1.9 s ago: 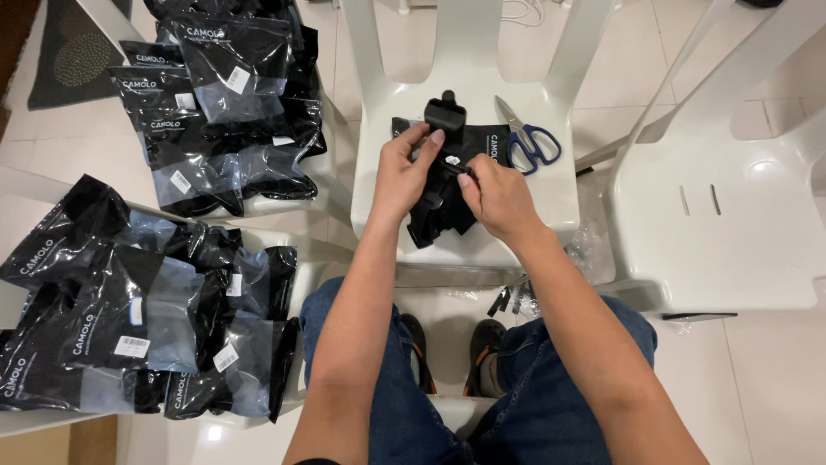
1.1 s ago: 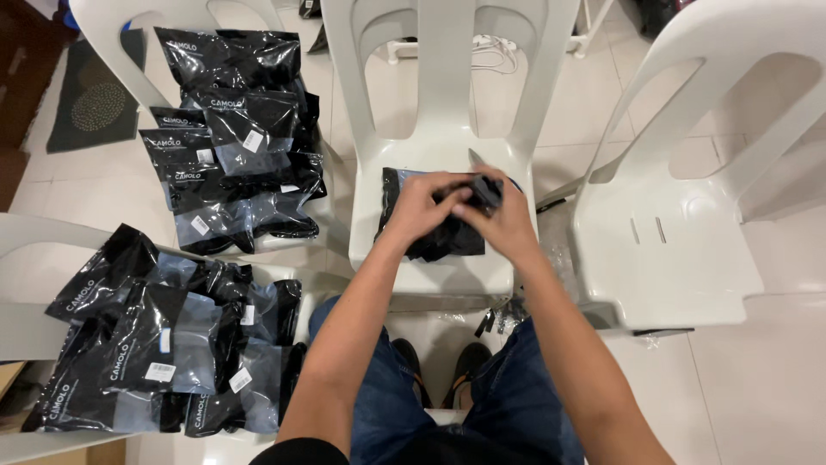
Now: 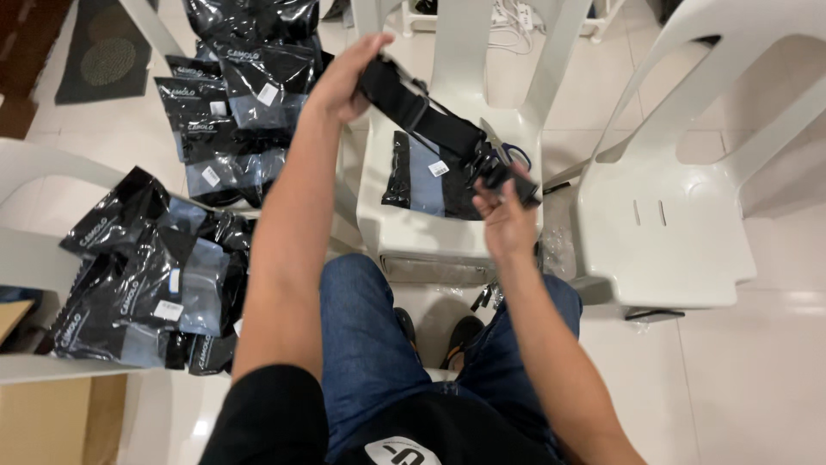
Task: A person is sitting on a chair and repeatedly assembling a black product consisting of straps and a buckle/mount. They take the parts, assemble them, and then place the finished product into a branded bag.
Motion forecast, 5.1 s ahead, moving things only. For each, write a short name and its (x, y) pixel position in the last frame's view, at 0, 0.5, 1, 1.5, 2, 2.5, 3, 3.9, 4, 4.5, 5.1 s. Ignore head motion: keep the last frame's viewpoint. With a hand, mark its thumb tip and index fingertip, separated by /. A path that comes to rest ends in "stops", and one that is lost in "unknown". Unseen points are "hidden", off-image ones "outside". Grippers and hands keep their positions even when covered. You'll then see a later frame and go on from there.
black head strap with phone mount: (449, 132) (456, 137) (474, 138) (481, 126) (464, 129) (479, 115) (454, 113) (464, 130) (465, 132) (459, 171) (456, 192)
left hand: (384, 45)/(398, 48) (435, 56)/(430, 45) (450, 65)/(443, 55) (400, 92)/(400, 92) (363, 125)/(345, 102) (452, 123)/(442, 69) (422, 107)/(398, 48) (473, 120)/(470, 109) (464, 115)/(460, 110) (390, 150)/(416, 148) (456, 168)/(444, 190)
right hand: (507, 189)/(517, 173) (450, 212)/(488, 189) (462, 200)/(503, 188) (587, 126)/(538, 133) (590, 135)/(541, 138) (519, 185)/(530, 179) (521, 122)/(509, 92) (525, 160)/(564, 136) (531, 182)/(545, 178) (508, 152)/(527, 121) (466, 178)/(480, 142)

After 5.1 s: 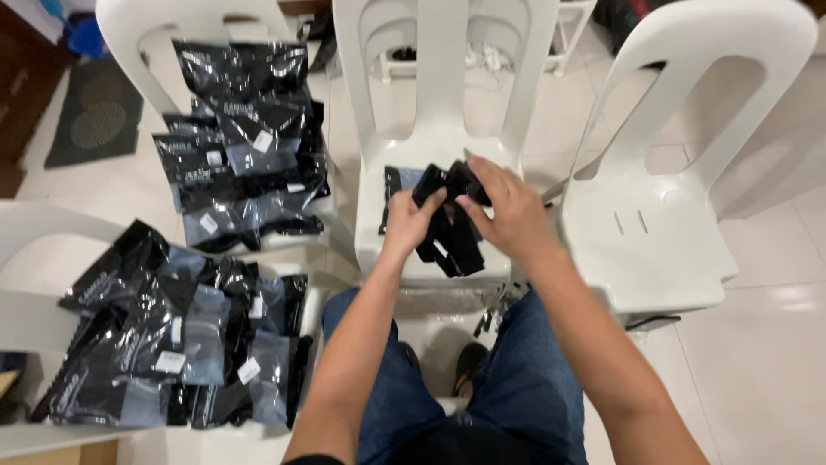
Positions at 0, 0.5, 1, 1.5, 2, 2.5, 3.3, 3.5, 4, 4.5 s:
black head strap with phone mount: (452, 217) (444, 183) (435, 184) (446, 205) (473, 235) (501, 236) (462, 243) (464, 241) (476, 239) (474, 227)
black and blue CAMOLO zip bag: (410, 191) (410, 191) (410, 191) (410, 191) (410, 191) (412, 196) (439, 173) (436, 176) (432, 162) (417, 166)
left hand: (449, 195)/(440, 217) (445, 181)/(439, 211) (458, 204)/(433, 167) (446, 213)/(446, 180) (452, 200)/(454, 203) (454, 255)/(432, 238) (422, 222)/(435, 203) (402, 202)/(418, 201) (422, 214)/(441, 195) (441, 236)/(455, 181)
right hand: (461, 203)/(471, 168) (446, 213)/(463, 182) (442, 226)/(457, 195) (491, 231)/(466, 167) (489, 219)/(486, 201) (528, 215)/(513, 206) (449, 271)/(449, 229) (450, 267)/(451, 228) (470, 250)/(474, 212) (492, 192)/(465, 196)

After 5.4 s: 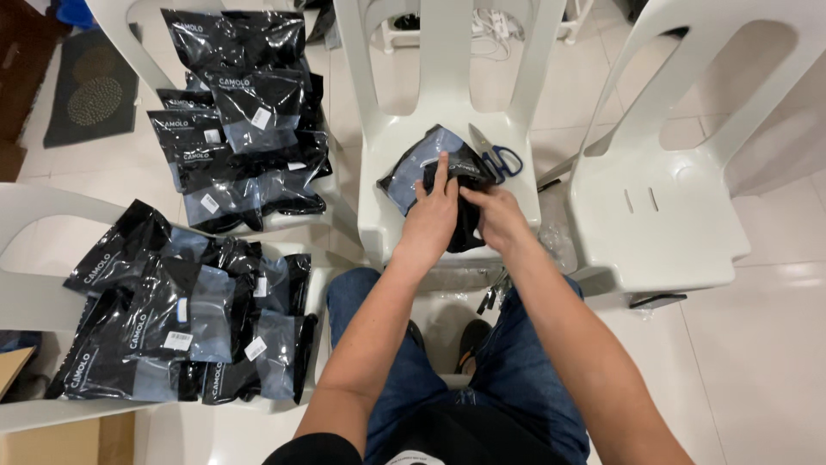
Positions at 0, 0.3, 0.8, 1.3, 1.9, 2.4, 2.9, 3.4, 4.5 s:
black head strap with phone mount: (462, 213) (459, 206) (452, 189) (452, 166) (429, 158) (441, 172) hidden hidden hidden
black and blue CAMOLO zip bag: (432, 172) (430, 163) (428, 167) (444, 156) (427, 156) (434, 180) (436, 196) (434, 195) (443, 193)
left hand: (440, 215)/(450, 188) (448, 211)/(454, 187) (429, 199)/(441, 161) (431, 193)/(432, 144) (421, 178)/(396, 144) (435, 192)/(419, 160) (407, 167)/(409, 181) (398, 167)/(401, 175) (414, 163)/(418, 180)
right hand: (453, 191)/(464, 186) (452, 198)/(458, 186) (477, 140)/(459, 157) (469, 195)/(514, 141) (448, 218)/(441, 178) (475, 160)/(472, 158) (490, 166)/(495, 148) (481, 174)/(482, 166) (468, 177)/(469, 177)

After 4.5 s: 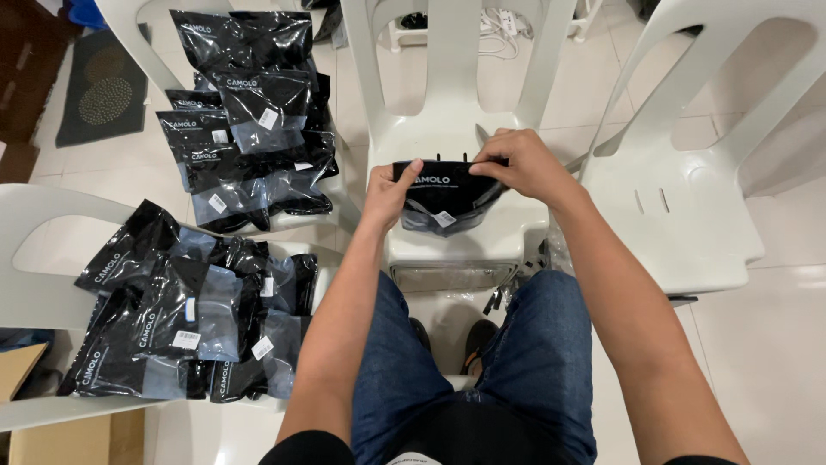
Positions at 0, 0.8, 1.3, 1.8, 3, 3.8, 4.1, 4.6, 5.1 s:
black and blue CAMOLO zip bag: (448, 195) (454, 201) (446, 168) (416, 187) (256, 236) (1, 332) (35, 335) (52, 327) (52, 327)
left hand: (418, 164)/(423, 181) (432, 179)/(431, 178) (437, 215)/(428, 189) (413, 223)/(407, 208) (324, 289)/(275, 268) (110, 345)/(57, 361) (115, 336)/(63, 368) (174, 313)/(115, 324) (292, 271)/(310, 216)
right hand: (473, 177)/(475, 177) (499, 153)/(494, 147) (487, 233)/(389, 161) (652, 101)/(574, 70) (322, 214)/(316, 181) (77, 295)/(74, 249) (114, 331)/(84, 293) (208, 280)/(197, 249) (480, 210)/(419, 177)

